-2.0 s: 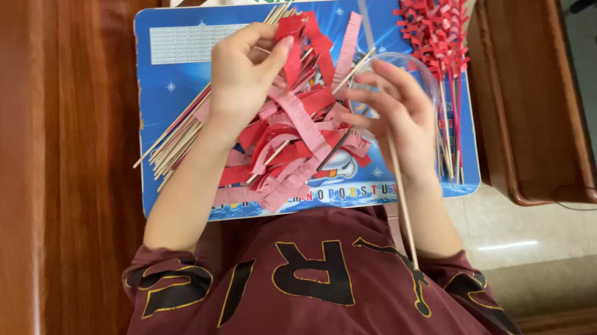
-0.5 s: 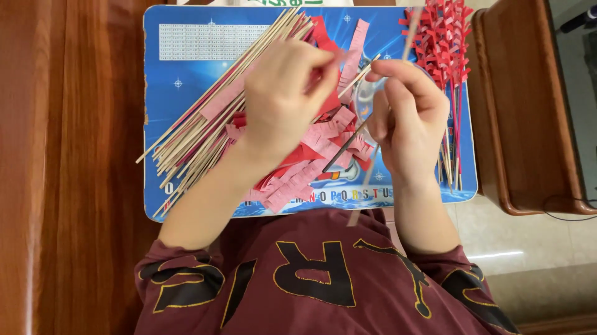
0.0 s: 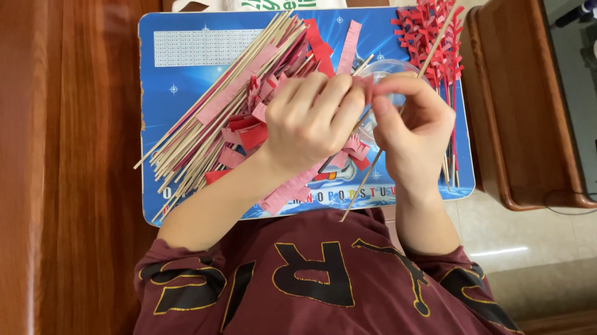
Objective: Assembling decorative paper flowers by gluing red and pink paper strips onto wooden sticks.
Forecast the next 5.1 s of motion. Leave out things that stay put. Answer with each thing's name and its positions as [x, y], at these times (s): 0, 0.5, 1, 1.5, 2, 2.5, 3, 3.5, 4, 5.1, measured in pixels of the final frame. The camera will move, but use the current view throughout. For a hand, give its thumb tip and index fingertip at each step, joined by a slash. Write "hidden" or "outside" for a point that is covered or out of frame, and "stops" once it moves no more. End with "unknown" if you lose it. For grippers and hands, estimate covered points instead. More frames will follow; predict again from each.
thin wooden stick: [399, 114] [414, 103] [418, 107] [418, 121] [394, 129] [396, 132] [387, 136] [392, 136] [396, 134] [367, 129]
red and pink fringed paper strip: [364, 91] [364, 90] [364, 129] [336, 89] [351, 103] [360, 108] [355, 118] [360, 119] [363, 113] [336, 129]
left hand: [354, 92]/[353, 83] [355, 99]/[358, 87] [375, 114]/[383, 87] [347, 45]/[353, 34] [370, 65]/[377, 47] [375, 70]/[385, 62] [395, 75]/[384, 75] [386, 75]/[389, 65] [379, 69]/[390, 60] [332, 90]/[329, 78]
right hand: [377, 102]/[379, 91] [369, 105]/[378, 90] [388, 104]/[390, 99] [415, 129]/[418, 109] [395, 134]/[391, 119] [396, 137]/[394, 120] [389, 138]/[388, 124] [393, 139]/[394, 124] [399, 135]/[385, 128] [361, 133]/[359, 123]

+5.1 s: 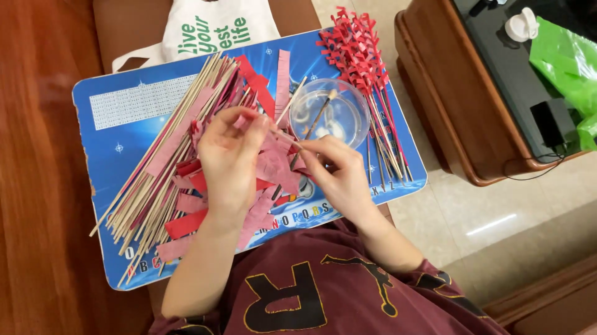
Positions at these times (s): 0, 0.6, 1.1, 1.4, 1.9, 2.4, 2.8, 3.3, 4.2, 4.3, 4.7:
thin wooden stick: [306, 151] [307, 154] [303, 151] [302, 150] [299, 152] [298, 153] [295, 151] [293, 151] [293, 151] [291, 151] [288, 157]
red and pink fringed paper strip: [275, 158] [270, 155] [267, 152] [266, 151] [260, 151] [262, 152] [264, 146] [263, 150] [257, 127] stops
left hand: [262, 124]/[257, 114] [252, 121]/[254, 116] [252, 121]/[250, 112] [258, 126]/[232, 93] [245, 123]/[211, 88] [256, 126]/[226, 94] [259, 126]/[230, 96] [260, 127]/[229, 92] [263, 128]/[260, 118] [262, 128]/[268, 127] [247, 129]/[249, 123]
right hand: [304, 154]/[300, 146] [299, 159]/[297, 145] [301, 154]/[300, 149] [301, 155]/[300, 148] [302, 158]/[299, 154] [299, 160]/[298, 153] [300, 161]/[301, 154] [304, 158]/[301, 151] [297, 159]/[300, 150] [296, 159]/[298, 149] [305, 171]/[303, 167]

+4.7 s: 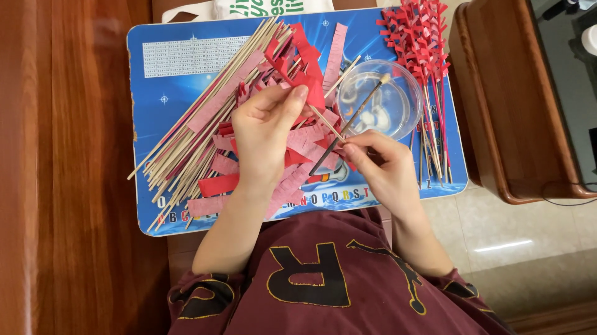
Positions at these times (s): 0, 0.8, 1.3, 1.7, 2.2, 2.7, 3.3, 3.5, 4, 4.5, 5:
thin wooden stick: [334, 131] [329, 130] [321, 127] [322, 122] [321, 127] [322, 121] [324, 126] [317, 125] [312, 119] [314, 115] [324, 113]
red and pink fringed paper strip: [306, 93] [313, 99] [311, 97] [301, 84] [308, 98] [318, 96] [316, 99] [312, 99] [305, 90] [295, 83] [291, 79]
left hand: [300, 94]/[302, 89] [312, 102]/[311, 97] [301, 95]/[299, 91] [298, 96]/[303, 87] [311, 113]/[316, 103] [315, 108]/[318, 100] [321, 113]/[322, 107] [314, 115]/[315, 107] [312, 112]/[312, 104] [312, 112]/[313, 110] [321, 113]/[324, 101]
right hand: [348, 150]/[345, 145] [338, 152]/[344, 147] [340, 150]/[338, 145] [339, 144]/[341, 143] [345, 156]/[340, 161] [341, 151]/[342, 138] [334, 150]/[345, 140] [333, 159]/[334, 145] [334, 159]/[333, 144] [335, 152]/[336, 144] [349, 142]/[349, 129]

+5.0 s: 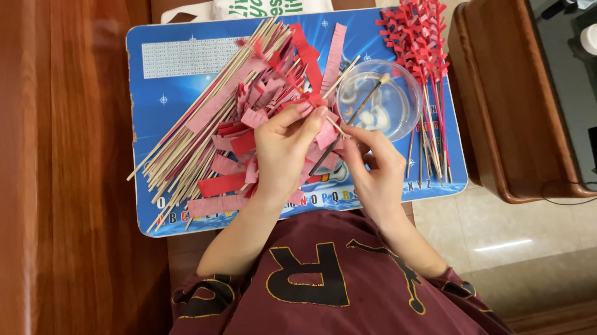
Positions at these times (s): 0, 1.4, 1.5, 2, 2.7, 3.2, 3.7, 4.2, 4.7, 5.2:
thin wooden stick: [322, 113] [333, 117] [333, 118] [332, 118] [308, 105] [348, 103] [333, 94] [327, 92] [328, 92] [338, 101]
red and pink fringed paper strip: [289, 79] [293, 73] [291, 74] [291, 76] [260, 59] [306, 51] [291, 52] [283, 53] [284, 53] [289, 63]
left hand: [319, 113]/[322, 101] [333, 126]/[325, 90] [335, 126]/[328, 91] [334, 126]/[332, 103] [301, 101]/[301, 89] [347, 96]/[346, 89] [330, 89]/[330, 84] [323, 88]/[319, 87] [327, 89]/[324, 85] [335, 96]/[334, 91]
right hand: [347, 142]/[347, 129] [354, 138]/[352, 131] [354, 138]/[352, 131] [355, 139]/[350, 131] [416, 97]/[409, 85] [391, 125]/[384, 108] [410, 124]/[393, 99] [418, 98]/[401, 97] [459, 93]/[422, 82] [370, 133]/[353, 112]

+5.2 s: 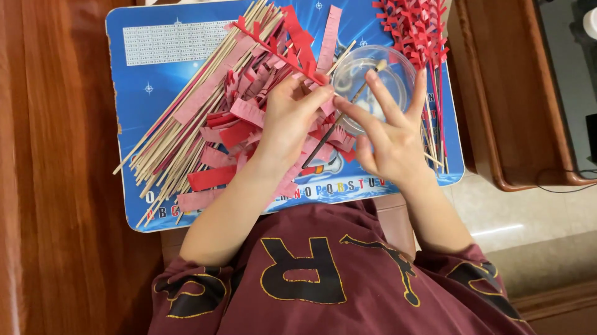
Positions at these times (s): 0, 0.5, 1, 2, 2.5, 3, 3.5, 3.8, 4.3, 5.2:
thin wooden stick: [331, 93] [322, 87] [325, 86] [326, 85] [330, 90] [337, 94] [340, 91] [329, 94] [346, 104] [368, 109]
red and pink fringed paper strip: [280, 54] [266, 47] [275, 39] [273, 48] [278, 46] [301, 45] [308, 44] [303, 42] [364, 54] [409, 61]
left hand: [328, 88]/[327, 82] [316, 85]/[314, 77] [326, 89]/[320, 63] [334, 95]/[325, 64] [331, 91]/[316, 52] [339, 97]/[328, 68] [340, 98]/[349, 97] [324, 92]/[334, 87] [338, 107]/[350, 112] [346, 118]/[358, 119]
right hand: [365, 126]/[346, 104] [362, 128]/[361, 109] [365, 123]/[367, 120] [365, 117]/[376, 116] [360, 120]/[372, 117] [352, 121]/[367, 123] [351, 118]/[367, 122] [346, 135]/[362, 120] [390, 106]/[384, 82] [375, 113]/[389, 80]

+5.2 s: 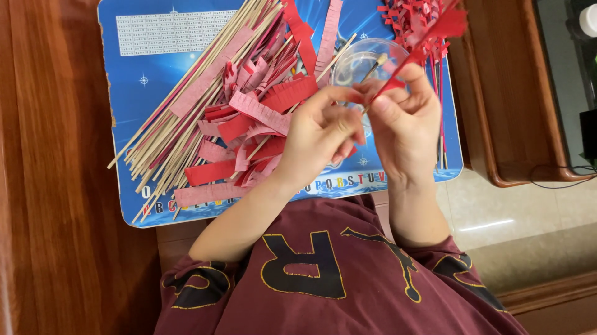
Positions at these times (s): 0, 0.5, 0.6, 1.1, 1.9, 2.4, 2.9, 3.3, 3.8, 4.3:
thin wooden stick: [375, 99] [377, 107] [378, 106] [384, 111] [379, 101] [414, 108] [443, 65] [435, 69] hidden hidden
red and pink fringed paper strip: [420, 48] [425, 48] [424, 49] [424, 54] [412, 46] [452, 44] [442, 20] [433, 22] hidden hidden
left hand: [352, 107]/[364, 109] [360, 121]/[371, 128] [358, 122]/[371, 133] [358, 127]/[367, 148] [357, 114]/[372, 135] [365, 126]/[392, 144] [361, 139]/[375, 135] [362, 140]/[378, 136] [233, 95]/[236, 96] [201, 43]/[198, 49]
right hand: [382, 103]/[397, 69] [389, 102]/[396, 70] [389, 103]/[394, 72] [389, 114]/[375, 76] [389, 98]/[374, 97] [417, 113]/[409, 112] [444, 72]/[448, 73] [431, 69]/[437, 69] [453, 66]/[448, 82] [420, 82]/[425, 71]

